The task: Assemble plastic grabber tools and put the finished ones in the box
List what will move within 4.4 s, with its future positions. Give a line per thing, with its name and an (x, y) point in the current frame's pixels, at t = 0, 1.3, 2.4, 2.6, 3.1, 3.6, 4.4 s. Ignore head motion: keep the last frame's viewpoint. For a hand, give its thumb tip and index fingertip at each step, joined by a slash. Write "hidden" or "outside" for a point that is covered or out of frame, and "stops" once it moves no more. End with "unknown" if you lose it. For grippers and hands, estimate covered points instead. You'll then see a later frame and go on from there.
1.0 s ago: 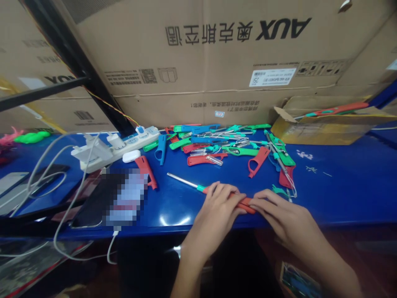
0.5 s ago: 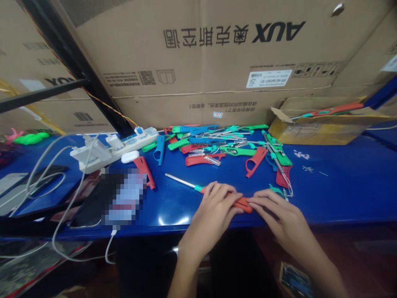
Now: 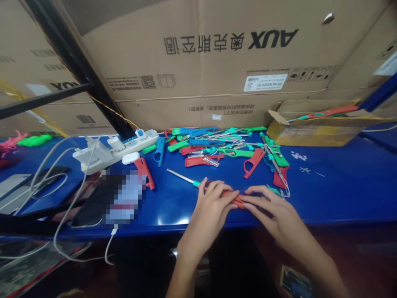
red grabber tool with metal shaft: (220, 193) (208, 185) (209, 185) (209, 185) (209, 184) (209, 184) (204, 183)
small purple-handled screwdriver: hidden (244, 175) hidden hidden hidden hidden (233, 169)
left hand: (236, 203)/(243, 195) (230, 199)/(235, 190) (233, 201)/(238, 190) (233, 201)/(238, 189) (232, 200)/(238, 189) (234, 201)/(238, 190) (224, 194)/(228, 184)
right hand: (249, 204)/(240, 201) (242, 162)/(234, 162) (240, 166)/(231, 167) (240, 165)/(232, 167) (239, 167)/(231, 167) (241, 174)/(226, 162) (236, 167)/(225, 159)

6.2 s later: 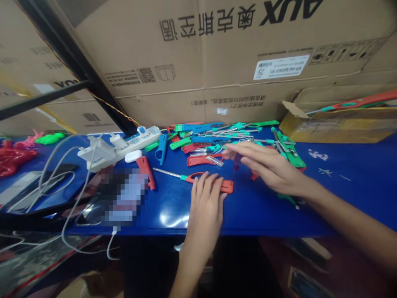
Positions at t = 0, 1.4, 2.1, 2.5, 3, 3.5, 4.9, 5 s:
small purple-handled screwdriver: (236, 164) (236, 168) (236, 171) (235, 171) (236, 171) (237, 181) (242, 176) (244, 175)
left hand: (222, 192)/(225, 179) (224, 193)/(226, 179) (224, 193)/(226, 179) (224, 193)/(226, 180) (225, 193)/(226, 180) (228, 194)/(229, 182) stops
right hand: (243, 162)/(223, 152) (240, 163)/(225, 149) (241, 170)/(225, 160) (242, 172)/(227, 168) (242, 174)/(232, 167) (242, 179)/(231, 175) (248, 171)/(230, 169) (250, 174)/(237, 174)

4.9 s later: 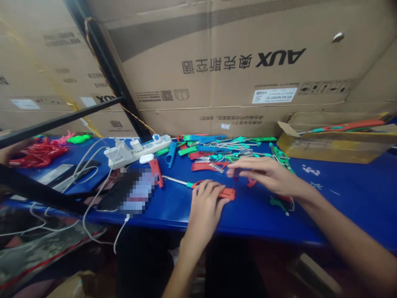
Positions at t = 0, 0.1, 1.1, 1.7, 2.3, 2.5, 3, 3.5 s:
red grabber tool with metal shaft: (207, 188) (208, 188) (212, 194) (211, 192) (206, 192) (208, 198) (207, 190) (209, 189)
small purple-handled screwdriver: (236, 177) (237, 177) (248, 183) (253, 196) (228, 195) (220, 195) (201, 194) (215, 200)
left hand: (228, 198)/(227, 188) (228, 198)/(227, 188) (234, 207)/(235, 194) (225, 199)/(226, 184) (206, 191)/(213, 191) (212, 191)/(217, 190) (196, 180)/(196, 184) (196, 179)/(199, 184)
right hand: (241, 173)/(227, 171) (242, 176)/(232, 175) (243, 192)/(240, 183) (244, 190)/(236, 184) (234, 206)/(216, 194) (228, 207)/(214, 196) (218, 201)/(212, 193) (210, 195)/(216, 198)

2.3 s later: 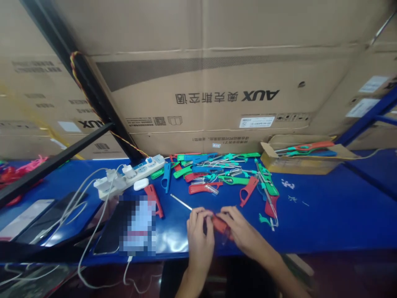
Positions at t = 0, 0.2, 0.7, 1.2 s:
small purple-handled screwdriver: (228, 221) (221, 221) (204, 222) (216, 225)
left hand: (208, 218)/(214, 217) (213, 217)/(217, 215) (198, 209)/(197, 210) (198, 208)/(200, 211)
right hand: (233, 228)/(216, 218) (227, 229)/(214, 219) (218, 224)/(211, 216) (212, 221)/(217, 222)

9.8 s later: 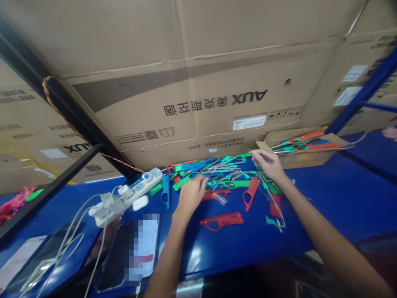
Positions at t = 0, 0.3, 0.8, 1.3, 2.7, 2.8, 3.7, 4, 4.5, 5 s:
small purple-handled screwdriver: (264, 156) (252, 171) (251, 175) (219, 212) (227, 245) (230, 246) (232, 241) (234, 240) (234, 240) (244, 228)
metal rod with green collar and white wires: hidden (217, 164) (212, 145) (180, 210) (191, 237) (191, 238) (192, 240) (195, 240) (197, 238) (196, 230)
left hand: (207, 180)/(206, 183) (221, 166)/(220, 166) (207, 153)/(211, 156) (198, 209)/(199, 203) (208, 235)/(209, 234) (208, 235)/(209, 234) (211, 241)/(213, 233) (217, 246)/(218, 237) (202, 242)/(210, 233) (195, 235)/(200, 224)
right hand: (254, 154)/(250, 158) (244, 170)/(240, 170) (242, 172)/(237, 169) (207, 213)/(201, 200) (214, 238)/(208, 228) (214, 238)/(207, 229) (216, 239)/(214, 239) (218, 238)/(216, 235) (217, 244)/(215, 229) (226, 227)/(226, 217)

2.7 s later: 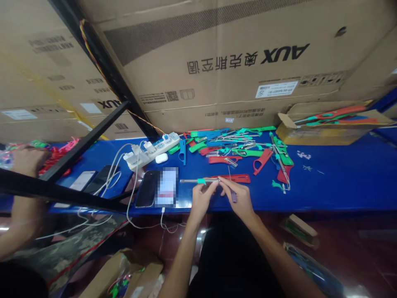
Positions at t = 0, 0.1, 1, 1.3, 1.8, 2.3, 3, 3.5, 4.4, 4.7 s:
small purple-handled screwdriver: (233, 190) (235, 191) (237, 188) (239, 187) (239, 187) (249, 181) (250, 185) (250, 185) (245, 183) (247, 184)
left hand: (218, 181)/(218, 183) (218, 182)/(218, 183) (220, 185)/(221, 182) (224, 189)/(225, 185) (212, 186)/(219, 181) (206, 181)/(211, 174) (208, 180)/(212, 176) (208, 181)/(211, 175) (210, 179)/(213, 176) (213, 177)/(216, 175)
right hand: (222, 185)/(217, 178) (222, 184)/(217, 178) (223, 185)/(222, 186) (226, 184)/(224, 183) (224, 188)/(223, 178) (233, 179)/(234, 173) (235, 181)/(235, 179) stops

